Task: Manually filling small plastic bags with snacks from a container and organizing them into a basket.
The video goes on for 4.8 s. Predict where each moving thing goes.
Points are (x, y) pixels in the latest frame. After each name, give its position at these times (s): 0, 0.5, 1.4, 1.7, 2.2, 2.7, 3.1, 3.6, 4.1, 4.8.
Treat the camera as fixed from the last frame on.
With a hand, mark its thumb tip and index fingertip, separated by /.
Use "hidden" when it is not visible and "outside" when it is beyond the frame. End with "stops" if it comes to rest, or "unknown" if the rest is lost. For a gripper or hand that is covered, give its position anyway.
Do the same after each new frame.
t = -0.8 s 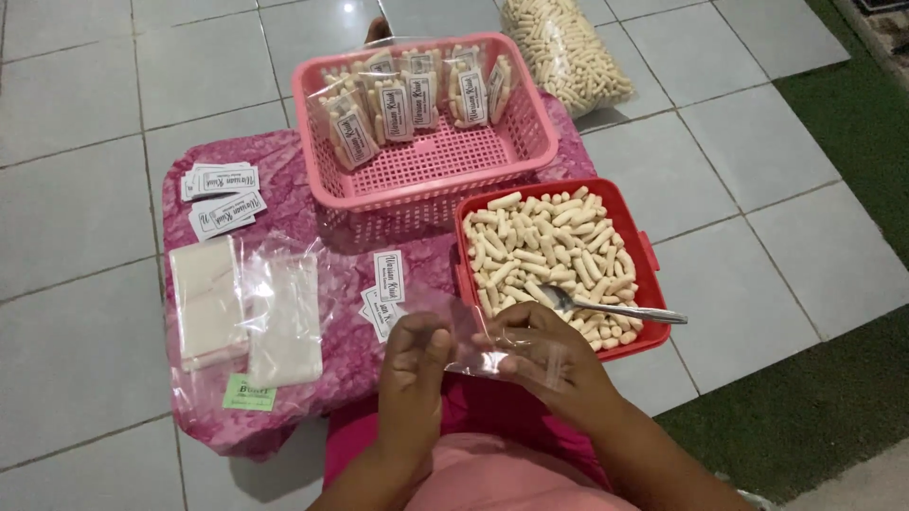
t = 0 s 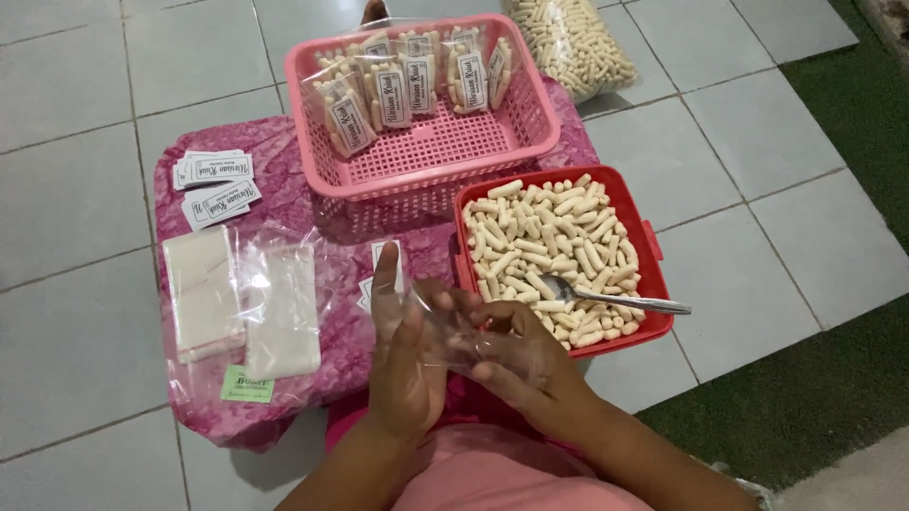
small clear plastic bag: (462, 338) (453, 331) (429, 302) (425, 298) (450, 315) (464, 322) (450, 347) (455, 332) (419, 314) (412, 307)
metal spoon: (611, 298) (611, 298) (611, 298) (611, 298) (611, 298) (611, 298) (611, 298) (611, 298) (611, 298) (613, 275)
left hand: (420, 306)/(392, 240) (415, 295)/(395, 242) (364, 273)/(368, 252) (363, 270)/(379, 255) (385, 279)/(395, 260) (412, 328)/(405, 249) (402, 321)/(399, 254) (387, 292)/(394, 260) (338, 277)/(357, 259) (329, 269)/(348, 252)
right hand: (479, 374)/(453, 353) (469, 374)/(453, 340) (648, 321)/(653, 290) (659, 303)/(675, 275) (519, 359)/(504, 337) (534, 310)/(481, 309) (512, 384)/(459, 353) (495, 398)/(457, 347) (647, 305)/(652, 270) (666, 261)/(633, 262)

